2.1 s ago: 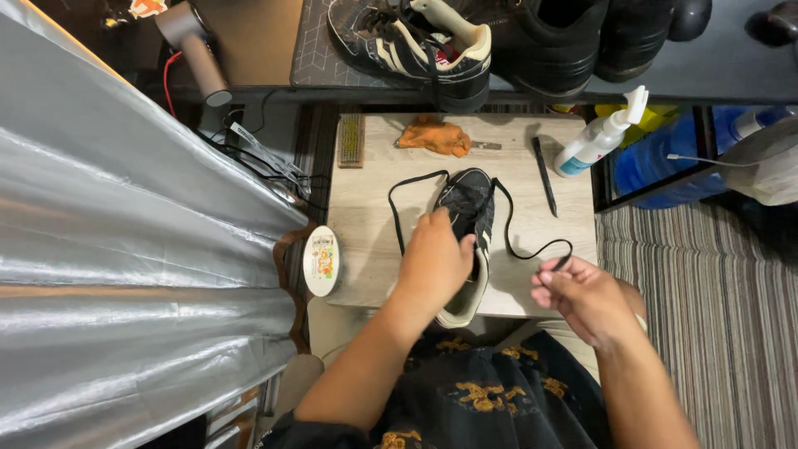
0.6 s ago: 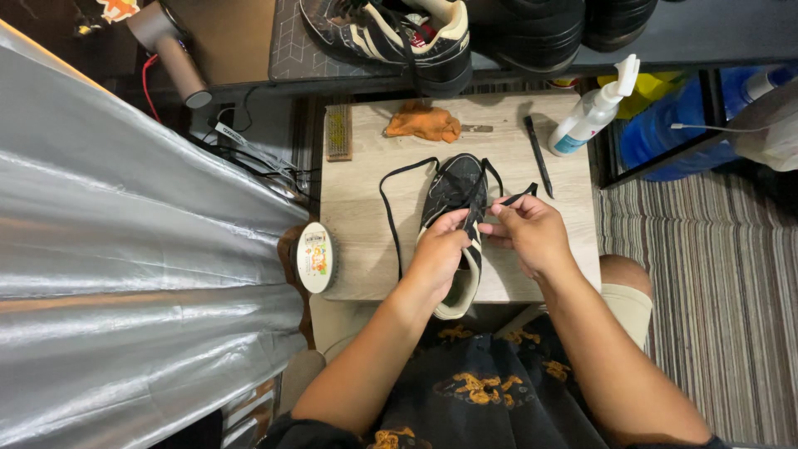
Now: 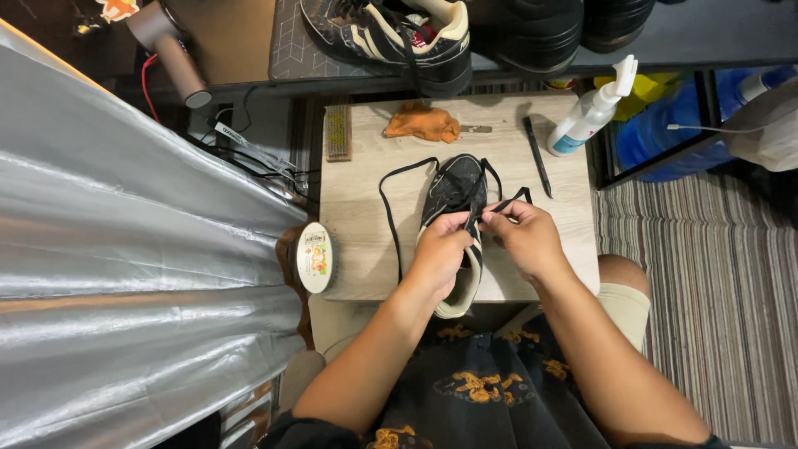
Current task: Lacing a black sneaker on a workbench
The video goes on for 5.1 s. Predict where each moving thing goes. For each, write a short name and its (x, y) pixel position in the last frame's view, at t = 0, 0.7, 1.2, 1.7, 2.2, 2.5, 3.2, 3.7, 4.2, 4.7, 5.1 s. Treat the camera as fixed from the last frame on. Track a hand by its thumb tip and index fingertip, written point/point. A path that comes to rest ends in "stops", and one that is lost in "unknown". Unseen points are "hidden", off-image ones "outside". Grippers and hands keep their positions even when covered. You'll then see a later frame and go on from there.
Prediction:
black shoelace: (509, 201) (500, 204) (501, 205) (500, 197) (503, 196) (502, 195) (500, 197) (506, 199) (413, 282) (372, 275) (357, 293)
left hand: (473, 241)/(473, 212) (468, 232)/(470, 213) (471, 223)/(471, 222) (467, 230)/(452, 237) (461, 229)/(459, 226) (469, 233)/(464, 236) (453, 236)/(449, 237) (435, 263)/(439, 265) (351, 329)/(341, 341) (219, 370)/(223, 366) (134, 424)/(128, 414)
right hand: (486, 216)/(486, 213) (477, 218)/(480, 216) (476, 223)/(479, 231) (473, 230)/(480, 221) (476, 228)/(479, 227) (479, 229)/(482, 226) (470, 243)/(478, 233) (489, 225)/(494, 219) (492, 228)/(498, 229) (490, 227)/(495, 218) (495, 228)/(499, 223)

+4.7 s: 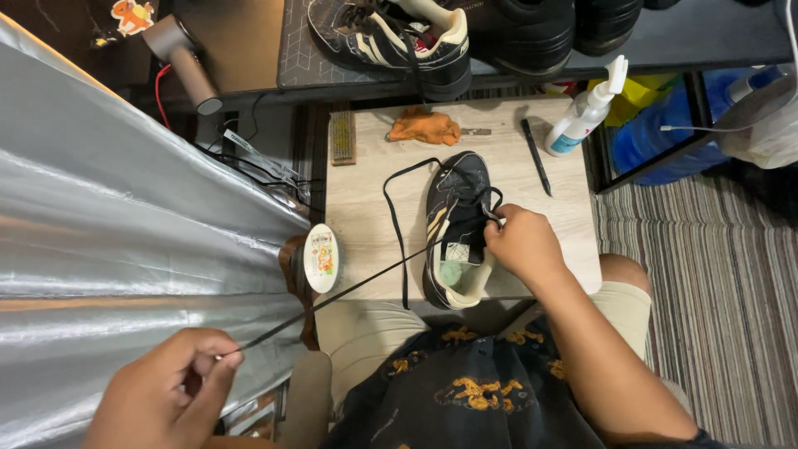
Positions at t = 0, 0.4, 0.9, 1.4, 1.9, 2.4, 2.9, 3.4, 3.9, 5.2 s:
black shoelace: (380, 272) (364, 293) (407, 297) (393, 206) stops
left hand: (233, 364)/(236, 361) (147, 422)/(140, 413) (319, 404)/(320, 399) (463, 201)/(463, 202) (473, 203)/(474, 203) (475, 202)/(479, 204) (479, 201)/(478, 201) (480, 204)/(479, 210) (480, 229)/(481, 213) (480, 231)/(476, 226)
right hand: (493, 226)/(497, 218) (498, 227)/(502, 224) (488, 227)/(492, 214) (491, 221)/(490, 205) (485, 220)/(488, 205) (492, 211)/(481, 204) (485, 208)/(488, 203) (487, 213)/(491, 211) (494, 207)/(488, 214) (488, 230)/(493, 233)

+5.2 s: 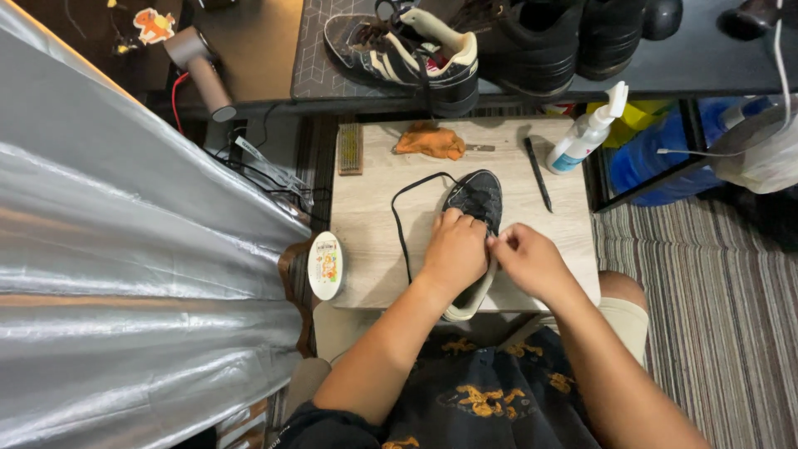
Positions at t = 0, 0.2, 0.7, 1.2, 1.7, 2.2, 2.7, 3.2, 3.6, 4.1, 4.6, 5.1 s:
black sneaker with cream stripes: (470, 242) (474, 242) (472, 243) (468, 244) (475, 249) (475, 244) (492, 261) (492, 261) (492, 261) (492, 261) (492, 261) (492, 252)
black shoelace: (397, 212) (397, 214) (400, 216) (400, 217) (402, 221) (402, 219) (469, 251) (503, 219) (520, 200) (517, 193) (474, 221) (452, 249)
left hand: (485, 243)/(481, 238) (485, 241)/(480, 240) (478, 254)/(471, 245) (479, 260)/(471, 256) (464, 260)/(466, 281) (481, 286)/(484, 297) (440, 280)/(448, 293) (454, 261)/(458, 250) (432, 257)/(442, 239) (453, 257)/(450, 252) (464, 255)/(461, 250) (447, 237)/(451, 241)
right hand: (493, 242)/(498, 245) (491, 269)/(503, 262) (500, 261)/(515, 274) (500, 259)/(517, 275) (510, 257)/(526, 271) (486, 267)/(482, 232) (494, 223)/(488, 212) (537, 175)/(535, 164) (576, 146)/(580, 144) (552, 150)/(568, 156) (515, 216)/(519, 183) (471, 281)/(479, 258)

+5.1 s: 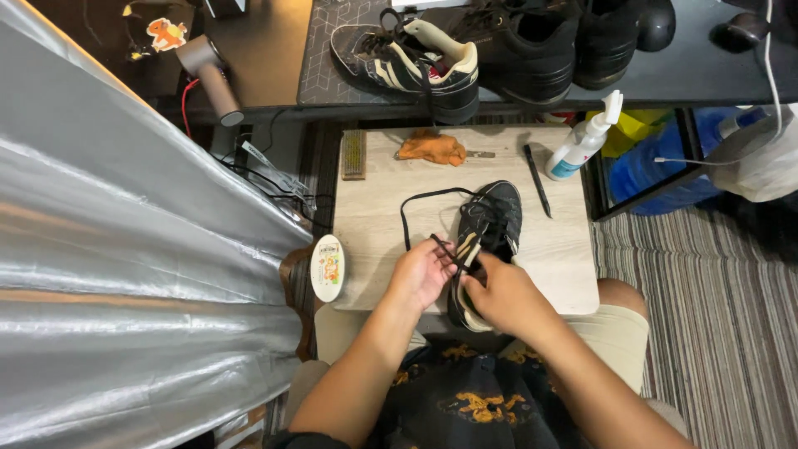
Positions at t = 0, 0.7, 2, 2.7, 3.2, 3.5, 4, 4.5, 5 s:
black sneaker with cream stripes: (486, 249) (481, 253) (487, 259) (484, 258) (483, 258) (481, 258) (479, 258) (470, 256) (468, 255)
black shoelace: (449, 251) (438, 216) (442, 220) (436, 221) (436, 221) (438, 221) (437, 221) (430, 220) (429, 218)
left hand: (444, 240)/(448, 243) (447, 235)/(447, 239) (468, 250)/(466, 254) (466, 250)/(464, 253) (467, 251)/(466, 251) (469, 245)/(467, 246) (468, 244)/(465, 250) (465, 252)/(463, 259) (475, 251)/(448, 238)
right hand: (467, 281)/(476, 260) (489, 250)/(486, 235) (506, 269)/(502, 249) (498, 273)/(490, 238) (499, 272)/(492, 237) (492, 271)/(484, 237) (483, 275)/(479, 243) (482, 261)/(471, 250) (474, 253)/(484, 258)

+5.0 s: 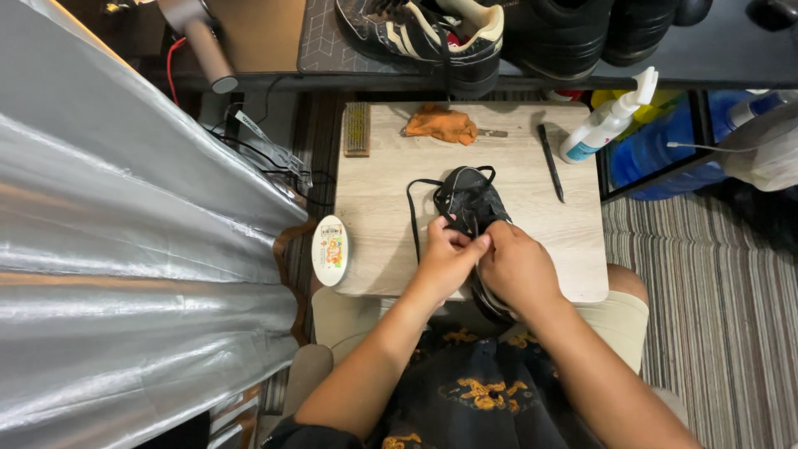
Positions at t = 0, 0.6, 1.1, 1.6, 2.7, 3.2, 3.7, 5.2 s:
black sneaker with cream stripes: (476, 239) (485, 244) (502, 254) (496, 253) (490, 246) (491, 246) (491, 246) (473, 234)
black shoelace: (436, 200) (526, 243) (489, 223) (491, 229) (542, 251) (608, 260) (590, 259) (492, 219)
left hand: (484, 236)/(454, 221) (477, 240)/(449, 219) (496, 220)/(477, 210) (489, 179)/(483, 180) (474, 259)/(449, 221) (473, 256)/(447, 217) (476, 256)/(456, 220) (465, 236)/(463, 211)
right hand: (484, 238)/(493, 244) (571, 253)/(560, 256) (540, 267)/(538, 263) (514, 260)/(512, 259) (592, 262)/(590, 268) (779, 286)/(766, 303) (785, 305)/(768, 296) (502, 227)/(501, 225)

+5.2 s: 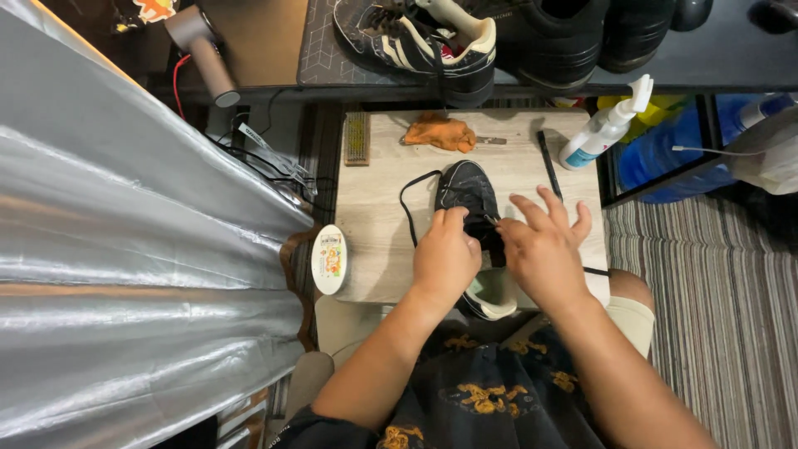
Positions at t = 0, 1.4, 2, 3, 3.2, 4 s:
black shoelace: (493, 222) (575, 249) (575, 254) (530, 230) (520, 220) (529, 209)
left hand: (466, 239)/(464, 214) (458, 238)/(460, 211) (460, 236)/(458, 210) (495, 239)/(484, 230) (485, 240)/(480, 233) (483, 243)/(483, 223)
right hand: (502, 230)/(502, 227) (707, 282)/(699, 283) (705, 294)/(701, 289) (525, 242)/(521, 237) (511, 231)/(506, 226) (512, 215)/(514, 209)

